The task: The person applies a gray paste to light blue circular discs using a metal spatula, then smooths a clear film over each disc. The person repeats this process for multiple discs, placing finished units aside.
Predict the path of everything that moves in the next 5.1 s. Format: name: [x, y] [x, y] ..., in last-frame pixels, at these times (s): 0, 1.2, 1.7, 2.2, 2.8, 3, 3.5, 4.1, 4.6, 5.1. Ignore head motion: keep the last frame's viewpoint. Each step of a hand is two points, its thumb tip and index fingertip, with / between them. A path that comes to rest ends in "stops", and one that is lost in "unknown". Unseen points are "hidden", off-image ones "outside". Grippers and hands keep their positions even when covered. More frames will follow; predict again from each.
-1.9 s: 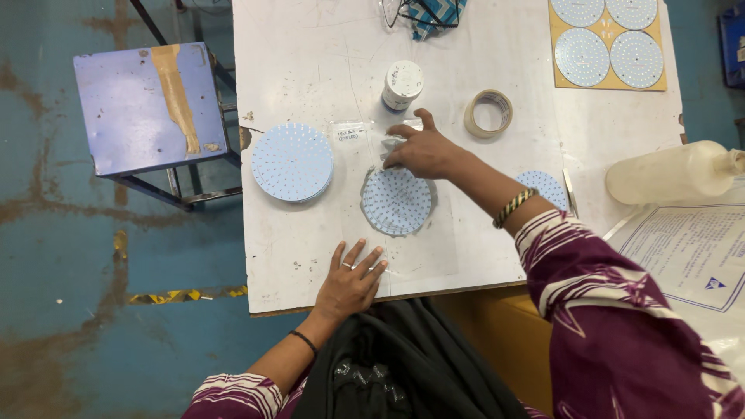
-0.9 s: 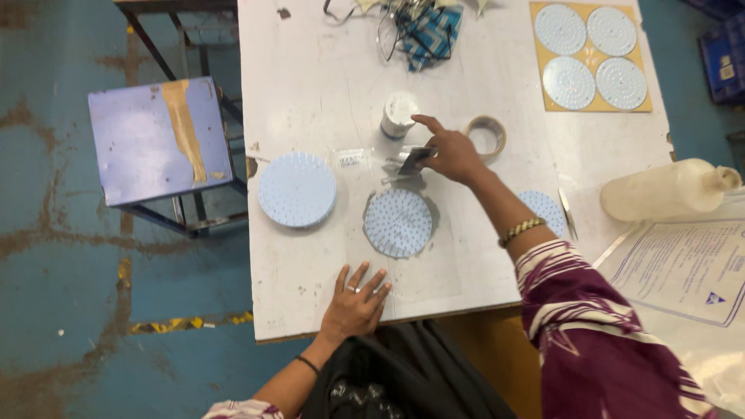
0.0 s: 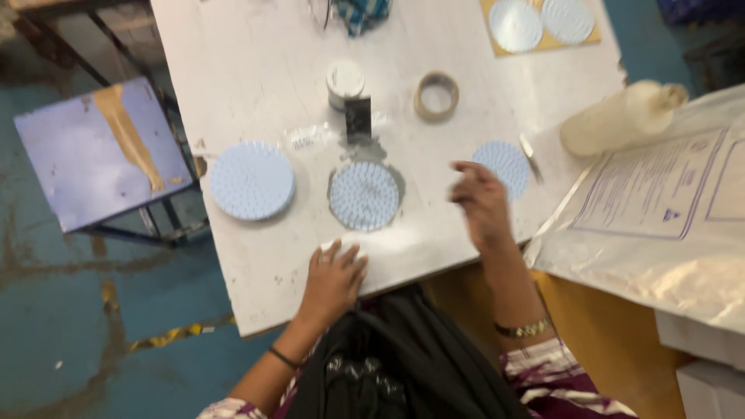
clear plastic film stencil: [363, 192] [381, 178] [364, 180] [357, 178] [348, 177] [341, 176] [339, 171] [374, 187] [376, 205] [384, 214]
light blue circular disc: [364, 196] [411, 205] [390, 238] [294, 273] outside stops
light blue circular disc: [253, 179] [253, 179] [253, 179] [253, 179] [253, 179] [253, 179] [253, 177] [390, 252] [392, 248] [397, 243]
left hand: [362, 275]/[364, 258] [357, 227]/[361, 212] [365, 229]/[367, 216] [389, 239]/[387, 227] [377, 209]/[375, 209] [373, 212]/[373, 214] [366, 194]/[370, 197] [379, 229]/[376, 224] [367, 271]/[367, 260] [372, 291]/[373, 278]
right hand: [466, 177]/[458, 169] [400, 183]/[401, 184] [404, 209]/[406, 193] [363, 255]/[361, 243] [320, 218]/[310, 186] [275, 180]/[299, 152] [295, 182]/[294, 156] [399, 219]/[401, 217] [411, 265]/[421, 240] [408, 276]/[416, 243]

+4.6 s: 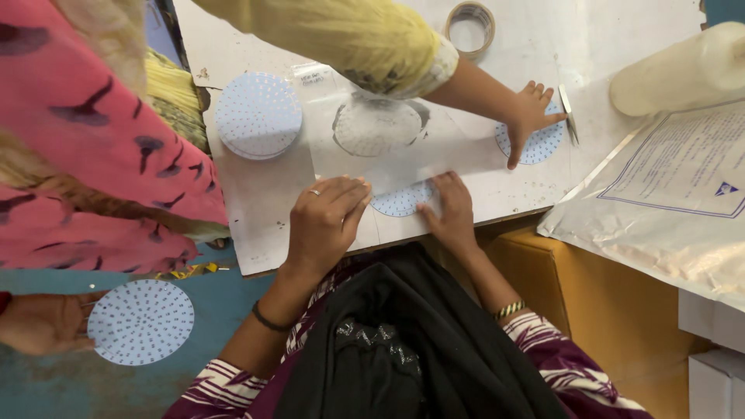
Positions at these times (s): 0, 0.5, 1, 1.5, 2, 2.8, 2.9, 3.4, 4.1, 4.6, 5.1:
clear plastic film stencil: [382, 130] [391, 144] [387, 144] [373, 138] [374, 145] stops
light blue circular disc: [399, 186] [405, 182] [402, 182] [385, 140] [386, 145] stops
left hand: [367, 200]/[367, 189] [372, 224]/[374, 212] [370, 225]/[372, 211] [356, 228]/[365, 205] [363, 229]/[369, 209] stops
right hand: [419, 206]/[431, 181] [414, 217]/[425, 183] [414, 218]/[427, 184] [404, 180]/[414, 146] [402, 177]/[422, 149] [403, 179]/[422, 149] [404, 179]/[424, 148] [402, 178]/[420, 145] [400, 178]/[416, 144] [404, 174]/[421, 138] [402, 174]/[420, 147]

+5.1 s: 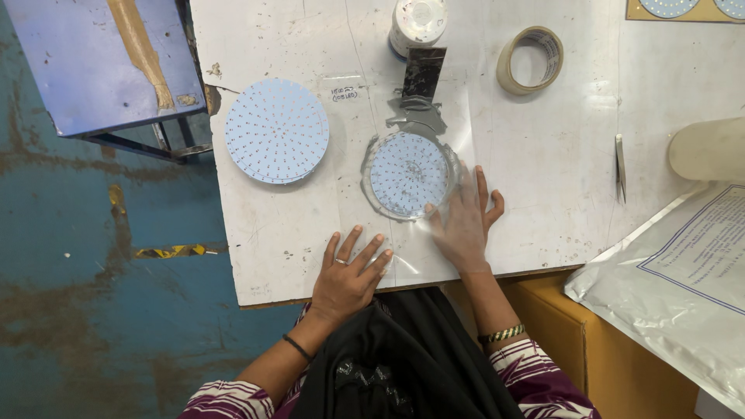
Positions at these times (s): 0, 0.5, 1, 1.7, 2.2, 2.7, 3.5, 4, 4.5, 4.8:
right hand: [429, 208]/[453, 179] [446, 201]/[464, 165] [431, 204]/[455, 173] [438, 197]/[460, 168] [436, 197]/[455, 171] [429, 199]/[463, 168] [430, 197]/[461, 169] [430, 200]/[449, 174] [432, 203]/[459, 169] [430, 202]/[450, 176]

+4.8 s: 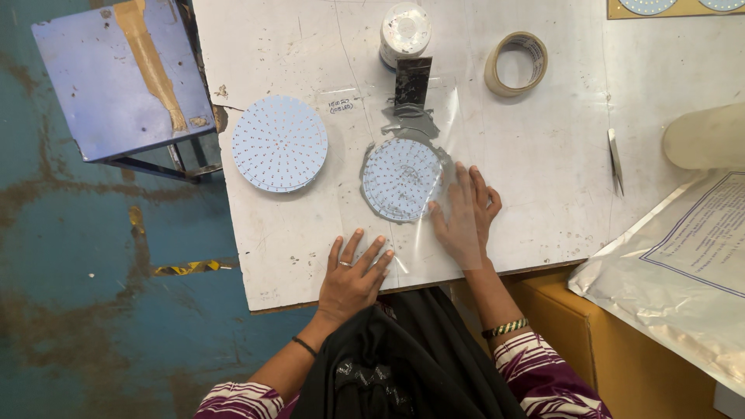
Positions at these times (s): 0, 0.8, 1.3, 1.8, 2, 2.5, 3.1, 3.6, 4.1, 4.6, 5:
right hand: [432, 205]/[449, 179] [432, 203]/[449, 175] [432, 203]/[447, 183] [432, 204]/[448, 179] [433, 204]/[450, 177] [438, 206]/[451, 183] [437, 206]/[452, 182] [438, 205]/[452, 184] [438, 203]/[452, 183] [444, 201]/[459, 175] [518, 209]/[518, 191]

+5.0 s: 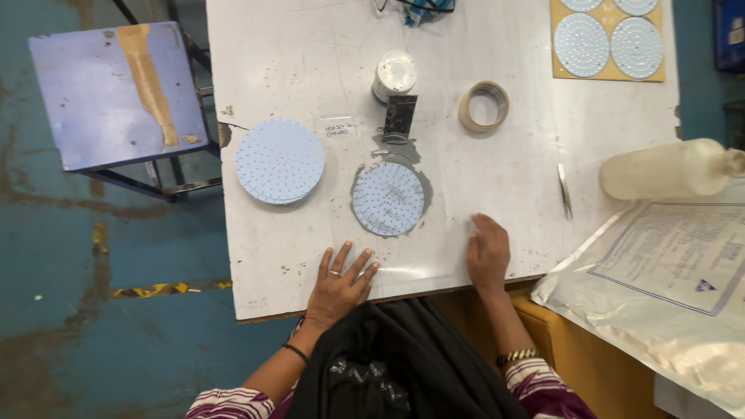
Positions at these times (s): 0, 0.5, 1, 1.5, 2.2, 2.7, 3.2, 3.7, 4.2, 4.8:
metal spatula blade: [399, 118] [399, 118] [396, 133] [401, 125] [376, 169] [366, 236] [366, 197] [382, 162] [365, 231] [384, 219]
left hand: [368, 282]/[375, 263] [376, 283]/[386, 263] [387, 284]/[392, 260] [392, 284]/[395, 261] [389, 277]/[396, 258] stops
right hand: [475, 234]/[475, 218] [417, 134]/[448, 93] [425, 139]/[416, 133] [425, 121]/[434, 122] [413, 161]/[403, 157] [401, 214]/[391, 212] [402, 184]/[389, 181] [417, 166]/[406, 158] [402, 205]/[386, 206] [422, 199]/[405, 198]

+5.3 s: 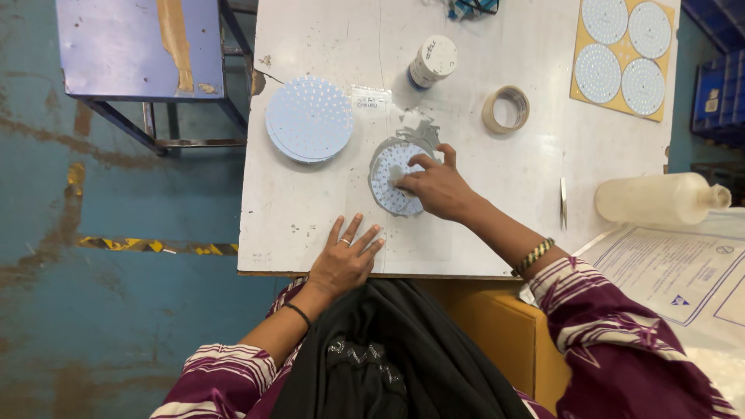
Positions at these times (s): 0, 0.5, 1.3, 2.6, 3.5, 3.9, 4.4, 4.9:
metal spatula blade: [402, 186] [420, 193] [419, 214] [421, 205] [403, 202] [414, 164] [406, 153] [398, 220]
right hand: [417, 188]/[399, 185] [431, 194]/[414, 191] [429, 218]/[416, 205] [430, 209]/[413, 200] [416, 205]/[399, 201] [425, 181]/[408, 171] [423, 159]/[402, 152] [416, 225]/[399, 219]

